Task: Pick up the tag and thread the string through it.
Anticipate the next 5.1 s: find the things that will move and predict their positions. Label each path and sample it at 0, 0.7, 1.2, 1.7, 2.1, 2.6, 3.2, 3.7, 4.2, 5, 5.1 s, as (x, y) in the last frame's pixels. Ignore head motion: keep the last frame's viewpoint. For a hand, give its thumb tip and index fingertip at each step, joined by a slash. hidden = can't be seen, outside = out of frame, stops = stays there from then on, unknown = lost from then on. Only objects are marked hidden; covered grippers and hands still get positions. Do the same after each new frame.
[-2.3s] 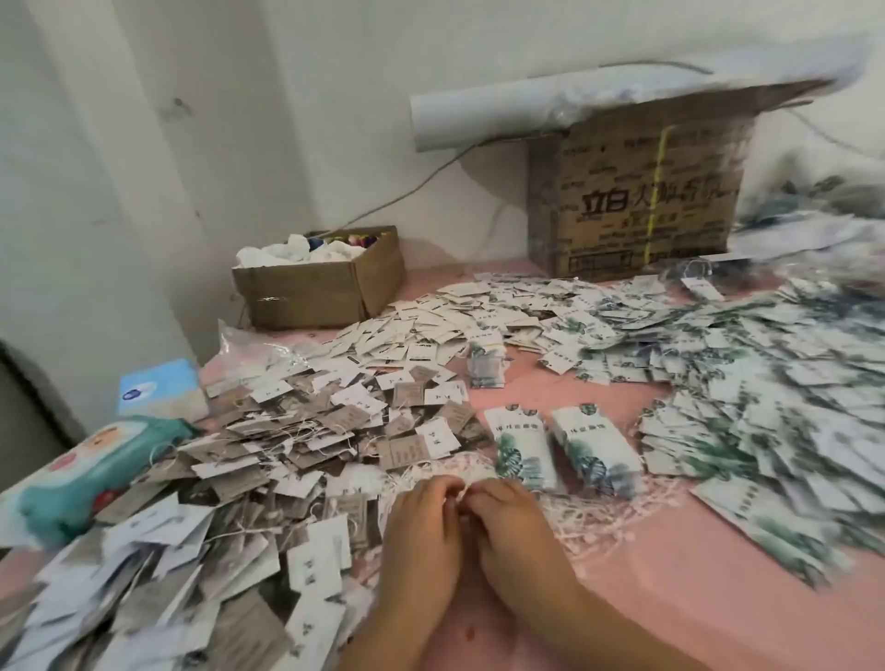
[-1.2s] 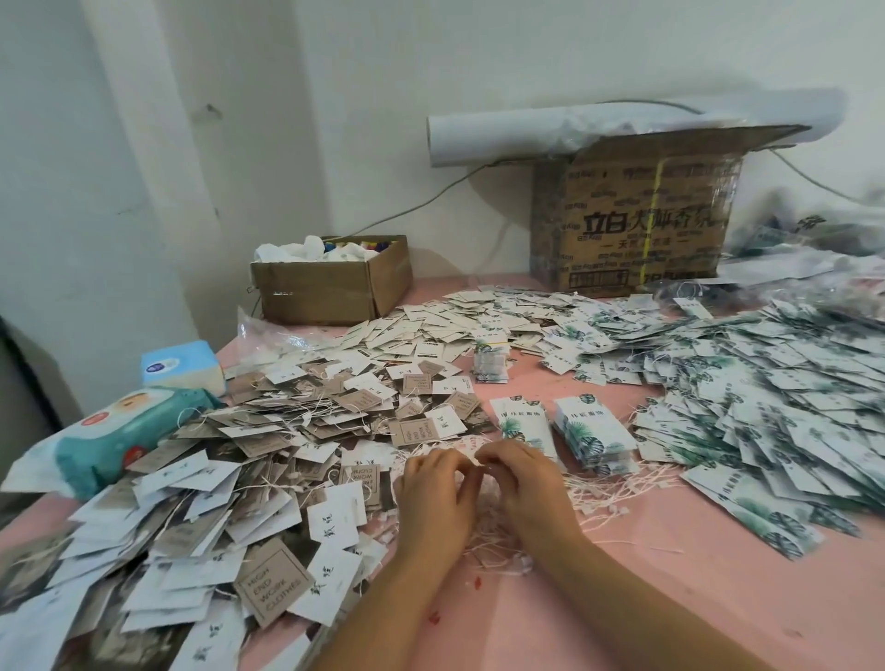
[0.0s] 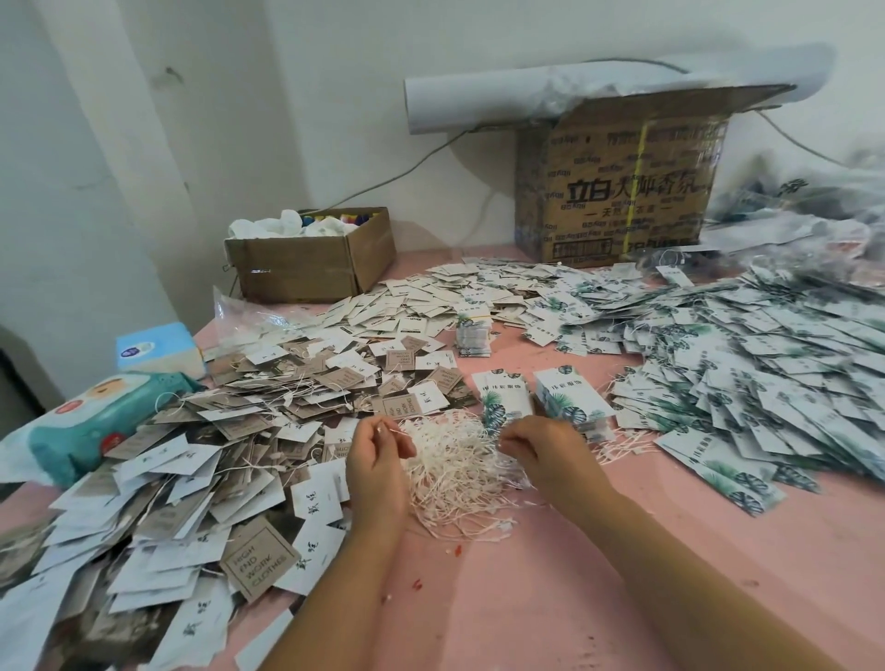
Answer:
white leaf-print tag: (503, 397) (503, 397) (505, 398) (504, 396) (494, 380) (497, 374) (460, 386) (470, 384) stops
translucent leaf-print tag: (573, 394) (573, 394) (563, 391) (564, 385) (570, 359) (500, 355) (503, 395) (478, 380) stops
white tag string: (394, 430) (451, 417) hidden hidden hidden hidden (502, 355) (480, 330) (483, 329) (488, 346) (506, 358)
left hand: (379, 422)/(403, 430) (448, 421)/(453, 403) (505, 394)/(466, 413) (486, 400)/(477, 421) (477, 384)/(476, 406) (482, 386)/(491, 399) (442, 361)/(448, 368) (458, 359)/(454, 355) (455, 354)/(461, 344) stops
right hand: (496, 438)/(496, 443) (443, 415)/(452, 406) (556, 389)/(597, 386) (559, 378)/(601, 383) (564, 345)/(600, 365) (490, 347)/(521, 372) (503, 344)/(493, 353) (481, 337)/(474, 335) (477, 330)/(480, 330) (473, 346)/(487, 355) (464, 364)/(484, 377)

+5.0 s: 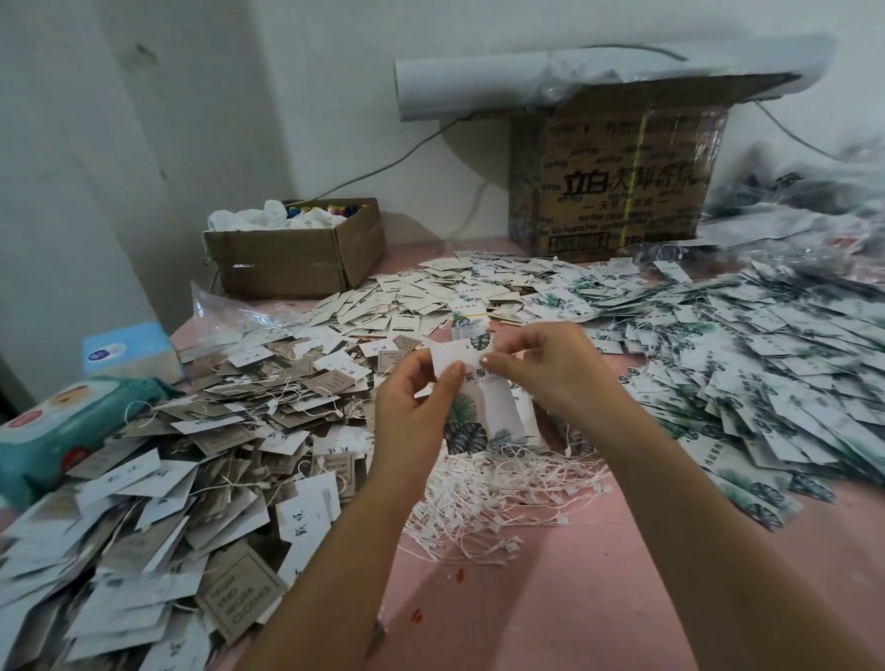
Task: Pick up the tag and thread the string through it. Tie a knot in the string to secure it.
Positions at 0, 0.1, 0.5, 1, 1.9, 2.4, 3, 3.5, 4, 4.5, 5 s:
white leaf-print tag: (474, 394) (476, 395) (496, 356) (498, 393) (486, 400) (448, 410) (484, 402) (493, 392) (536, 377) (443, 366) (439, 366)
translucent leaf-print tag: (483, 392) (484, 393) (502, 352) (569, 365) (593, 362) (589, 367) (587, 372) (567, 368) (538, 355) (447, 360) (443, 362)
stack of white leaf-print tags: (521, 413) (521, 413) (521, 413) (521, 413) (521, 413) (521, 413) (521, 413) (521, 413) (521, 413) (503, 398) (495, 408)
white tag string: (491, 351) (511, 365) (538, 328) hidden hidden hidden hidden hidden hidden hidden hidden
left hand: (459, 361)/(463, 356) (462, 363)/(464, 357) (473, 369)/(468, 327) (483, 395)/(478, 365) (466, 396)/(472, 383) (435, 400)/(433, 388) (498, 411)/(469, 381) (490, 387)/(487, 371) (524, 377)/(514, 357) (433, 369)/(423, 355) (429, 371)/(419, 357)
right hand: (475, 352)/(490, 362) (466, 372)/(487, 385) (503, 329)/(512, 347) (568, 327)/(581, 350) (600, 340)/(601, 359) (594, 346)/(603, 361) (592, 349)/(602, 367) (572, 339)/(576, 359) (548, 333)/(552, 350) (493, 428)/(507, 421) (508, 450)/(511, 438)

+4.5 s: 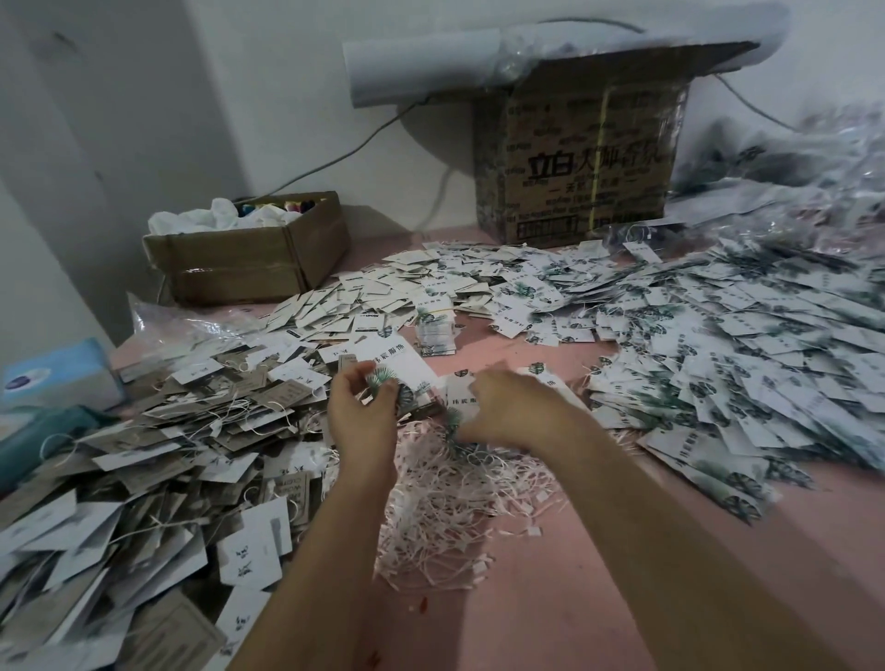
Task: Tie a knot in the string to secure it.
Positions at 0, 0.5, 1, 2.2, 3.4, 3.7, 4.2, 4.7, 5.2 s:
white leaf-print tag: (401, 371) (396, 372) (400, 380) (446, 381) (479, 382) (479, 381) (470, 377) (386, 403) (368, 408)
translucent leaf-print tag: (405, 364) (401, 366) (404, 375) (450, 377) hidden hidden hidden (390, 406) (373, 409)
stack of white leaf-print tags: (463, 404) (457, 415) (477, 420) (464, 440) (466, 444) (465, 445) (463, 441) (460, 409) (455, 408)
left hand: (390, 375)/(378, 361) (386, 377)/(373, 363) (384, 390)/(381, 368) (455, 402)/(441, 369) (476, 414)/(475, 358) (473, 412)/(480, 361) (468, 412)/(476, 353) (376, 400)/(385, 337) (356, 398)/(368, 349)
right hand: (457, 436)/(473, 426) (475, 458)/(477, 445) (498, 380)/(519, 399) (458, 467)/(475, 460) (485, 439)/(479, 426) (487, 438)/(481, 425) (478, 436)/(469, 418) (486, 441)/(484, 417) (477, 438)/(478, 428)

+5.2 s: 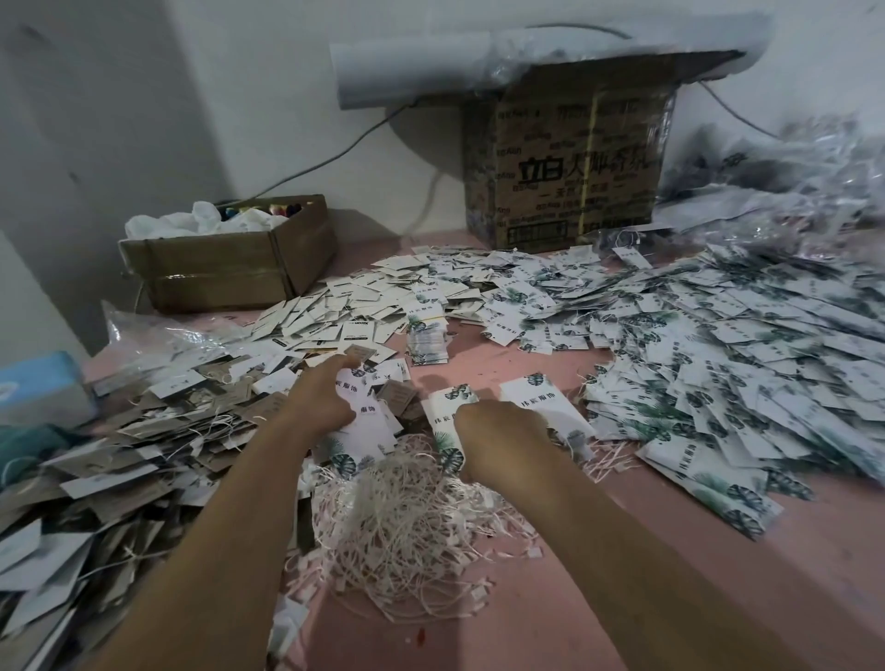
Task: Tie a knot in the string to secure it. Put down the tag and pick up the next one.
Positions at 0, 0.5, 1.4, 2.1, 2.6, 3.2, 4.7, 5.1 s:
white leaf-print tag: (358, 422) (351, 427) (333, 440) stops
stack of white leaf-print tags: (451, 425) (442, 427) (452, 475) stops
white leaf-print tag: hidden hidden (430, 413) (433, 410) (446, 410) (453, 410) (478, 408) (476, 410)
translucent leaf-print tag: (546, 407) (546, 407) (540, 406) (541, 411) (548, 406) (554, 399) (482, 408) (480, 409)
left hand: (346, 412)/(357, 360) (394, 387)/(387, 406) (431, 395)/(416, 424) (425, 396)/(426, 413) (440, 399)/(439, 410) (449, 397)/(443, 396) (457, 360)/(468, 351) (460, 362)/(474, 355)
right hand: (472, 453)/(474, 444) (472, 447)/(468, 449) (528, 399)/(564, 386) (529, 398)/(575, 395) (540, 394)/(567, 389) (560, 376)/(568, 383) (477, 342)/(470, 336) (475, 339)/(468, 339)

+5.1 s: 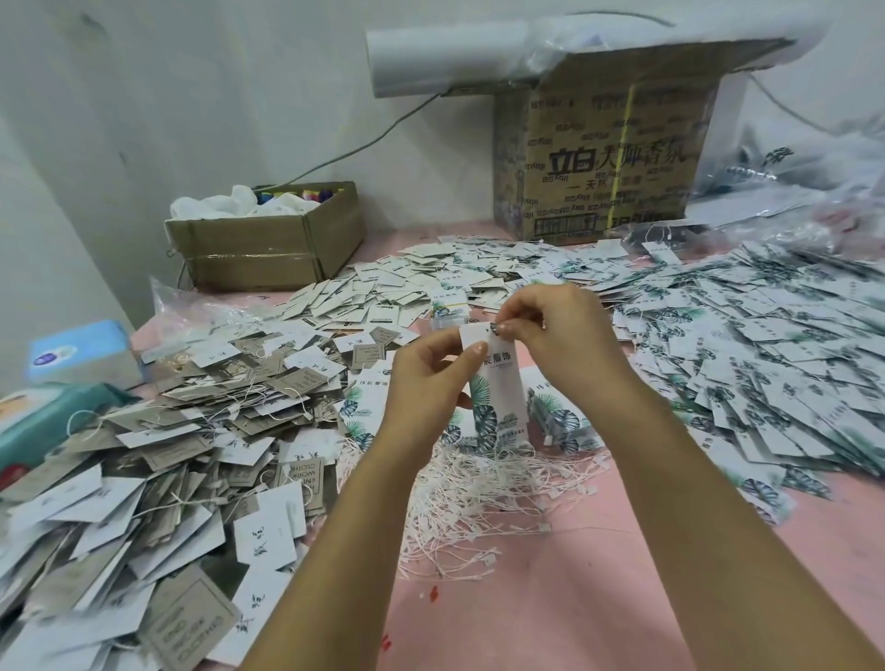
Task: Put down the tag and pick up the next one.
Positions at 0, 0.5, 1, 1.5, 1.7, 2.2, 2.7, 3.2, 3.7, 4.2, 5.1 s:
white leaf-print tag: (495, 389) (493, 388) (491, 384) (458, 392) (446, 379) (446, 410) (460, 422) (458, 420) (457, 421) (447, 429) (462, 425)
translucent leaf-print tag: (499, 387) (497, 387) (495, 384) (462, 392) (449, 379) (450, 410) (464, 422) (462, 420) (461, 421) (450, 429) (466, 425)
white tag string: (492, 321) (483, 321) (467, 327) (453, 336) (448, 342) (482, 335) (475, 335) (474, 330) (478, 332) (469, 323) (478, 324)
left hand: (482, 343)/(496, 336) (479, 340)/(488, 339) (465, 345)/(469, 333) (429, 327)/(436, 337) (396, 328)/(397, 340) (442, 338)/(442, 320) (470, 337)/(476, 338) (469, 328)/(474, 331) (472, 328)/(479, 336) (452, 309)/(459, 317) (476, 321)/(478, 325)
right hand: (498, 322)/(491, 322) (485, 315)/(483, 317) (466, 324)/(465, 326) (455, 345)/(473, 358) (491, 345)/(498, 370) (524, 318)/(518, 312) (476, 333)/(469, 326) (479, 328)/(468, 310) (482, 326)/(468, 316) (487, 316)/(476, 305) (475, 307)/(474, 312)

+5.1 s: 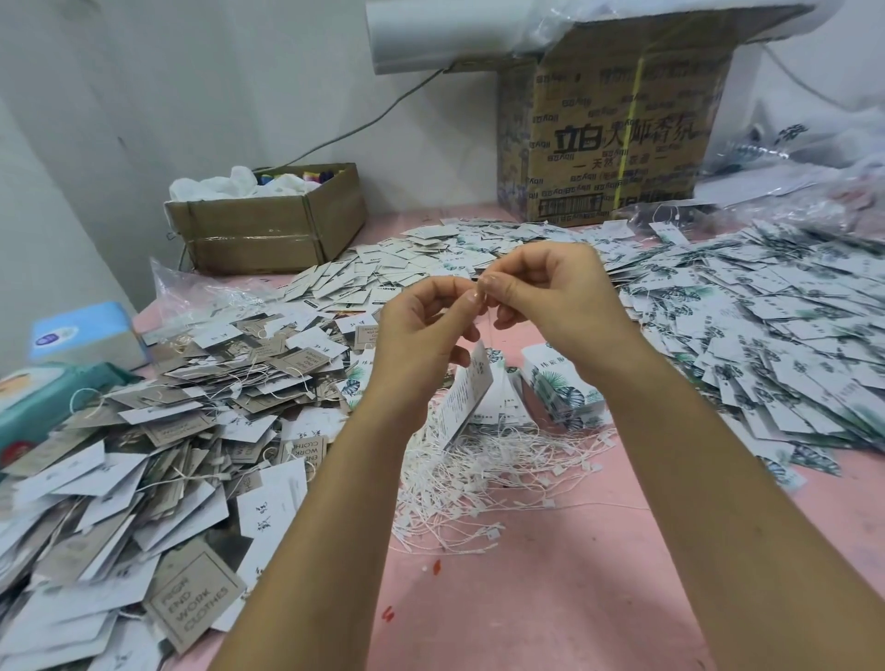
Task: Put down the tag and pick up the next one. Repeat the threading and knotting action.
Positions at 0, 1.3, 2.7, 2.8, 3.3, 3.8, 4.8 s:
white leaf-print tag: (465, 394) (469, 350) (637, 386) (635, 386) (640, 390) (646, 394) (646, 394)
translucent leaf-print tag: (469, 394) (473, 353) (637, 386) (635, 386) (640, 390) (646, 394) (646, 394)
left hand: (479, 294)/(482, 298) (463, 334)/(437, 277) (492, 433)/(488, 423) (504, 431)/(499, 421) (503, 418)/(512, 400) (512, 392)/(515, 395) (472, 380)/(478, 383)
right hand: (478, 279)/(478, 284) (482, 297)/(481, 297) (663, 366)/(654, 360) (648, 371)/(646, 363) (639, 367)/(644, 359) (591, 291)/(588, 289) (592, 380)/(580, 366)

